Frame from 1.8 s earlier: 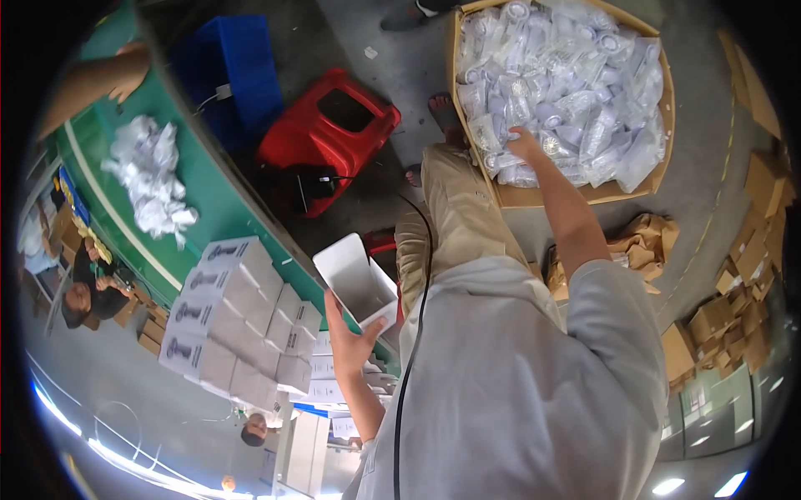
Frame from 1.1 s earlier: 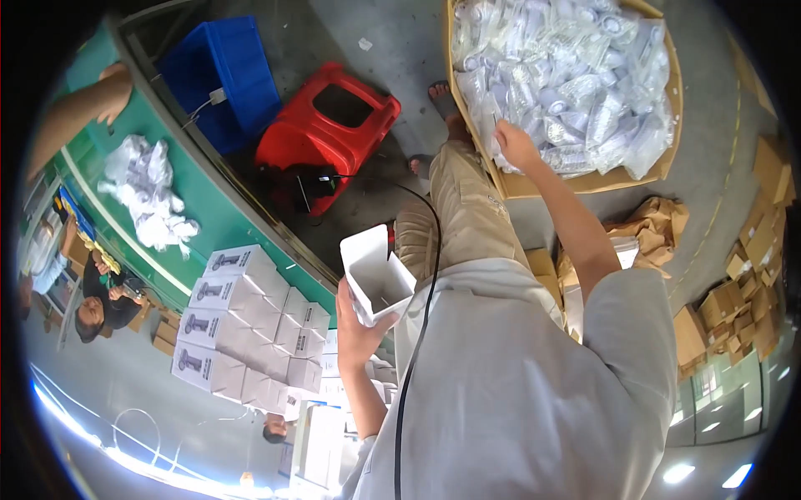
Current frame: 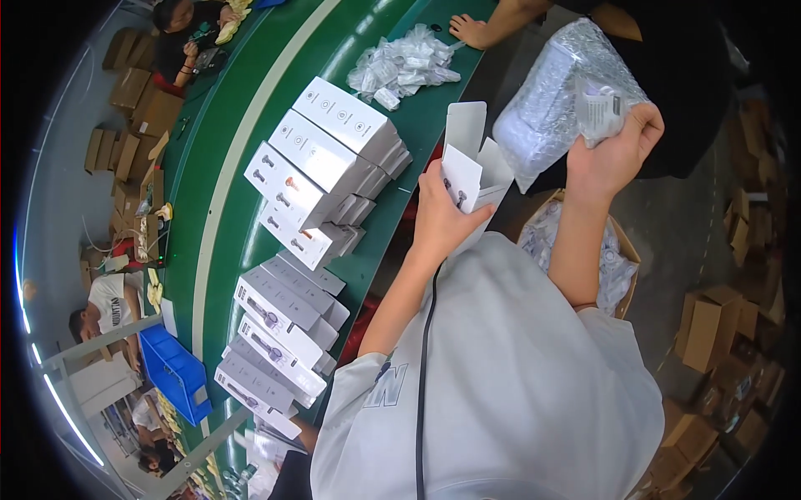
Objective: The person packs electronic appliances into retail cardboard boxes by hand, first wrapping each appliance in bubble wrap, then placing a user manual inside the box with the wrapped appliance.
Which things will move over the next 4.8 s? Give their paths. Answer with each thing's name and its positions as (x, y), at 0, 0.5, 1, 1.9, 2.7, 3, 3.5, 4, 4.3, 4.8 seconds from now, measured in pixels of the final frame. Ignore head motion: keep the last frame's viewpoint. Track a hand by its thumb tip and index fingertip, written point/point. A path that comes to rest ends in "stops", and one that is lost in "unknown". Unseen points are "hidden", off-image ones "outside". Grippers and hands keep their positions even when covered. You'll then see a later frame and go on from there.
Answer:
white retail box: (476, 175) (477, 168) (451, 210) (443, 234) (441, 236) (461, 227) (460, 238) (443, 228) (443, 228) (451, 234)
bubble-wrapped appliance: (557, 100) (526, 115) (518, 170) (510, 204) (470, 224) (469, 222) (469, 224) (444, 207) (447, 213) (463, 222)
small plastic accessory packet: (601, 112) (543, 136) (541, 207) (517, 255) (489, 288) (492, 285) (479, 241) (447, 229) (450, 231) hidden
left hand: (490, 212)/(442, 159) (499, 200)/(448, 154) (468, 232)/(446, 174) (466, 246)/(433, 212) (461, 251)/(414, 216) (469, 258)/(440, 213) (475, 260)/(454, 219) (466, 252)/(423, 214) (459, 251)/(419, 219) (469, 258)/(454, 217)
right hand: (645, 109)/(640, 109) (600, 124)/(597, 121) (563, 174)/(574, 174) (543, 226)/(550, 233) (487, 248)/(491, 251) (481, 243)/(485, 243) (493, 192)/(489, 178) (455, 237)/(451, 221) (470, 245)/(462, 230) (471, 234)/(466, 216)

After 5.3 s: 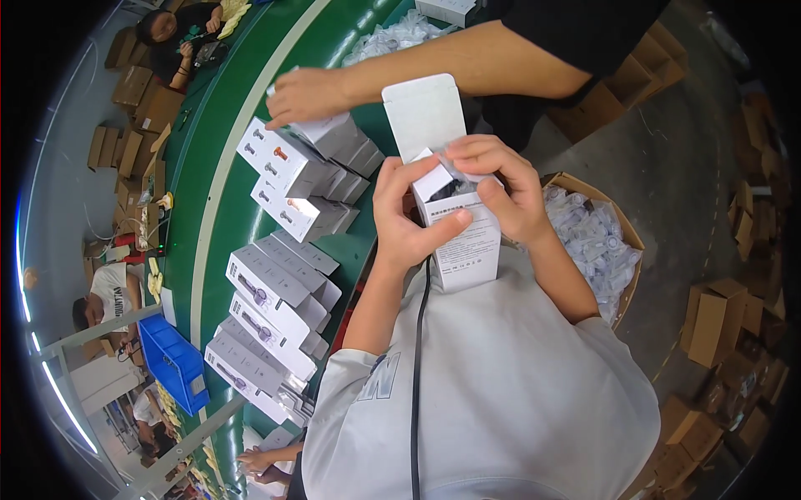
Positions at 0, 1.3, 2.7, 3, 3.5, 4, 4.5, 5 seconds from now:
white retail box: (457, 225) (473, 227) (427, 200) (353, 194) (246, 218) (261, 204) (260, 211) (260, 211)
white retail box: (269, 292) (269, 292) (269, 292) (269, 292) (269, 292) (269, 292) (272, 282) (261, 333)
left hand: (468, 220)/(440, 161) (472, 182)/(458, 173) (425, 184)/(411, 156) (359, 210)/(328, 191) (231, 229)/(234, 211) (267, 226)/(261, 222) (306, 271)/(263, 272) (316, 361)/(262, 338)
right hand: (470, 183)/(467, 173) (485, 185)/(477, 170) (446, 178)/(431, 140) (432, 233)/(395, 173) (287, 258)/(256, 218) (319, 226)/(290, 220) (342, 275)/(330, 279) (335, 310)/(310, 318)

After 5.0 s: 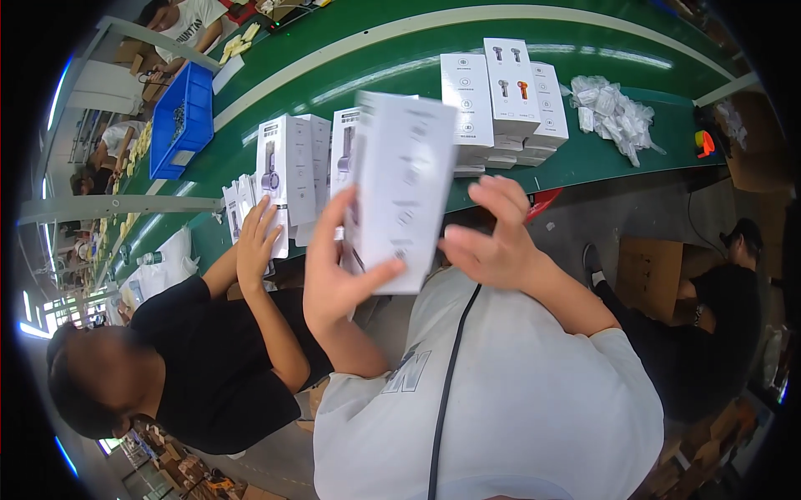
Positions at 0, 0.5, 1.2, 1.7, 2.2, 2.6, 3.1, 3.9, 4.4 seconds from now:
white retail box: (398, 194) (556, 214) (512, 242) (505, 240) (498, 260) (496, 258) (552, 285) (571, 246) (581, 240)
small plastic accessory packet: hidden hidden (580, 123) (539, 238) (500, 314) (493, 296) (533, 347) (538, 315) (589, 327)
bubble-wrapped appliance: hidden hidden hidden hidden hidden hidden (537, 335) (536, 293) (600, 270)
left hand: (402, 263)/(357, 190) (472, 228)/(496, 172) (497, 281)/(481, 219) (502, 275)/(490, 212) (489, 276)/(514, 232) (490, 274)/(517, 238) (527, 292)/(566, 263) (538, 266)/(563, 210) (547, 262)/(579, 221)
right hand: (451, 238)/(448, 229) (528, 260)/(550, 202) (561, 125)/(579, 122) (543, 244)/(543, 242) (498, 310)/(498, 314) (495, 287)/(488, 292) (541, 337)/(537, 344) (527, 317)/(530, 314) (590, 324)/(600, 318)

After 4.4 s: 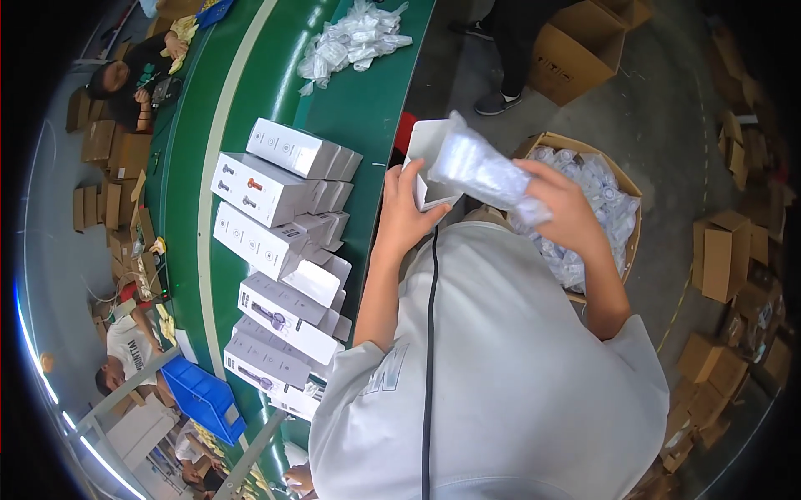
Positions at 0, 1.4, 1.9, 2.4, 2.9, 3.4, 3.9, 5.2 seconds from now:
white retail box: (432, 175) (458, 163) (464, 171) (469, 177) (475, 177) (455, 169) (460, 192) (474, 210)
small plastic accessory packet: (531, 212) (479, 223) (514, 164) (483, 192) (479, 180) hidden hidden hidden
bubble-wrapped appliance: (478, 166) (467, 160) (471, 167) (480, 164) (474, 171) (461, 158) (456, 149) hidden
left hand: (446, 210)/(420, 158) (470, 195)/(436, 156) (480, 202)/(450, 164) (476, 206)/(457, 166) (479, 201)/(459, 168) (478, 195)/(446, 164) (481, 193)/(438, 156) (463, 163)/(456, 150)
right hand: (530, 209)/(530, 195) (473, 212)/(467, 189) (515, 186)/(516, 148) (496, 209)/(484, 184) (477, 187)/(474, 167) (488, 175)/(486, 144) (479, 156)/(472, 131) (476, 158)/(471, 149)

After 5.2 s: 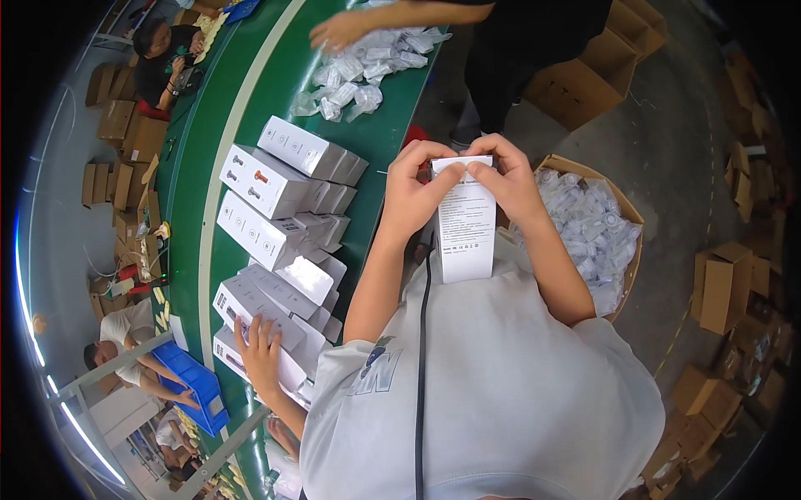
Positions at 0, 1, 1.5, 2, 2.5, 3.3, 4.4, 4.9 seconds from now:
white retail box: (464, 219) (425, 217) (380, 135) (342, 120) stops
white retail box: hidden (249, 366) (249, 366) (249, 366) (254, 328) (365, 198) (455, 172) (440, 205)
left hand: (458, 173)/(452, 161) (400, 190)/(391, 171) (376, 224)/(363, 204) (259, 278)/(235, 283) (270, 315)/(231, 330) (380, 223)/(327, 179) (476, 204)/(436, 164) (426, 237)/(411, 202)
right hand: (471, 169)/(466, 161) (451, 236)/(440, 194) (398, 145)/(392, 126) (434, 175)/(433, 173) (451, 206)/(452, 207) (446, 157)/(408, 132) (484, 213)/(465, 218) (530, 271)/(545, 269)

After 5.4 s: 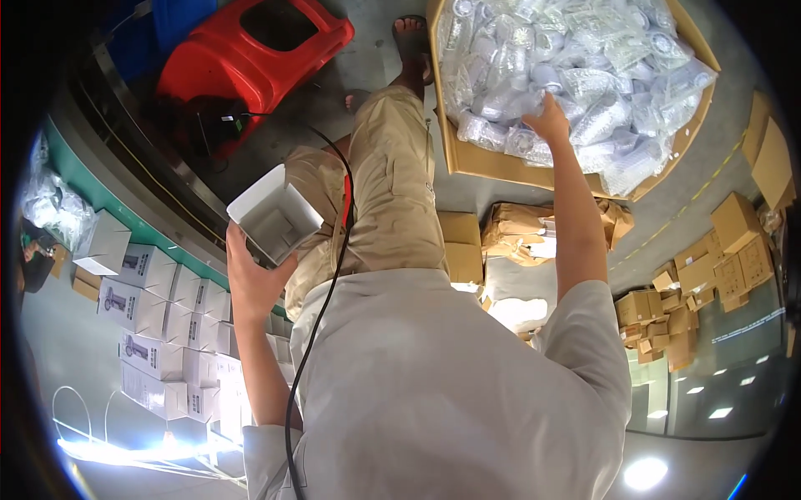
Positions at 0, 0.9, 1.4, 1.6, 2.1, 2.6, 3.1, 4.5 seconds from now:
white retail box: (278, 220) (239, 319) (203, 398) (208, 385) (210, 406) (211, 427) (219, 427) (227, 448)
bubble-wrapped appliance: (526, 107) (421, 203) (371, 202) (317, 267) (228, 413) (229, 447) (254, 418) (237, 447)
left hand: (290, 256)/(245, 213) (308, 276)/(214, 246) (261, 314)/(179, 315) (265, 312)/(202, 318) (259, 329)/(205, 350) (255, 348)/(204, 373) (264, 342)/(211, 366) (256, 367)/(219, 398)
right hand: (530, 120)/(543, 97) (430, 225)/(406, 175) (384, 245)/(381, 177) (352, 308)/(337, 240) (287, 427)/(244, 438) (277, 461)/(247, 477) (265, 460)/(239, 438) (237, 455)/(225, 463)

